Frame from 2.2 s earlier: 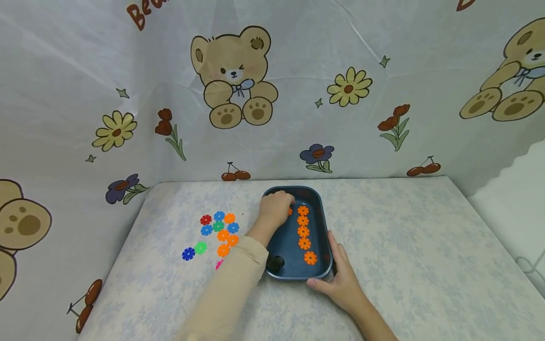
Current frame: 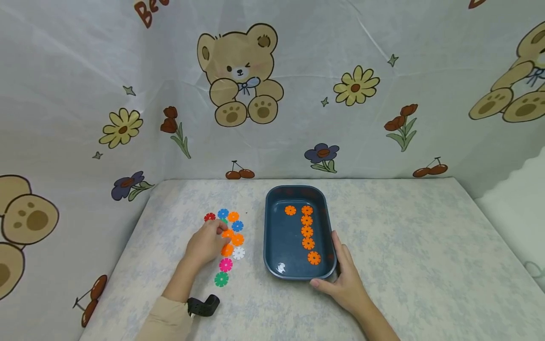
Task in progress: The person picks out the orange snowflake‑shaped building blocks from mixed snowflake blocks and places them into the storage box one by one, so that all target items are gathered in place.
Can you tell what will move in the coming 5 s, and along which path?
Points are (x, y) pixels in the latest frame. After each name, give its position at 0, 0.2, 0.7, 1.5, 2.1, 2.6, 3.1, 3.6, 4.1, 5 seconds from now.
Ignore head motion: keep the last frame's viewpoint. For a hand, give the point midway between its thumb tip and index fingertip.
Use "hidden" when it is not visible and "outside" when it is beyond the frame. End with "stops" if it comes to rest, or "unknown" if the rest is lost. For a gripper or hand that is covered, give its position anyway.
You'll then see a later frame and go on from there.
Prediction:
orange snowflake block: (227, 234) (228, 236) (228, 237) (252, 224) (291, 215) (297, 221) (294, 222) stops
left hand: (231, 237) (231, 239) (231, 240) (255, 223) (294, 214) (302, 220) (300, 223) (298, 227) (299, 217) (232, 249)

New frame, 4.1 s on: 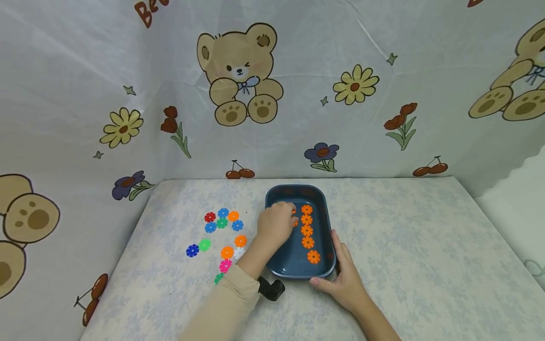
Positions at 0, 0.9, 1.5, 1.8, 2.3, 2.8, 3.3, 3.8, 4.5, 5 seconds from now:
orange snowflake block: (227, 252) (228, 252) (226, 251) (231, 243) (269, 233) (295, 231) stops
left hand: (299, 216) (232, 249) (232, 254) (237, 247) (274, 232) (301, 230) (300, 234) (297, 236) (270, 220) (240, 244)

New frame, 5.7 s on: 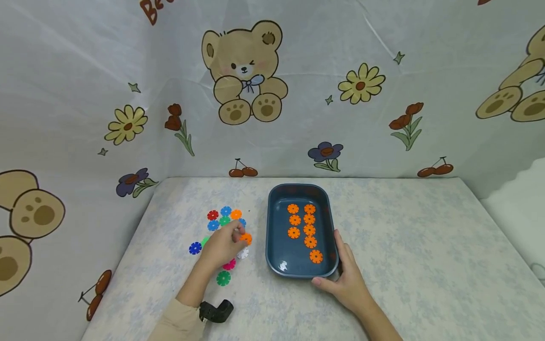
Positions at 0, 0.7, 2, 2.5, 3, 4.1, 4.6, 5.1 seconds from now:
orange snowflake block: (246, 239) (288, 233) (297, 245) stops
orange snowflake block: (236, 215) (236, 215) (236, 215) (236, 215) (236, 215) (240, 220) (277, 238) (292, 258)
left hand: (249, 239) (290, 229) (299, 241) (285, 215) (238, 212) (243, 221) (279, 237) (298, 259)

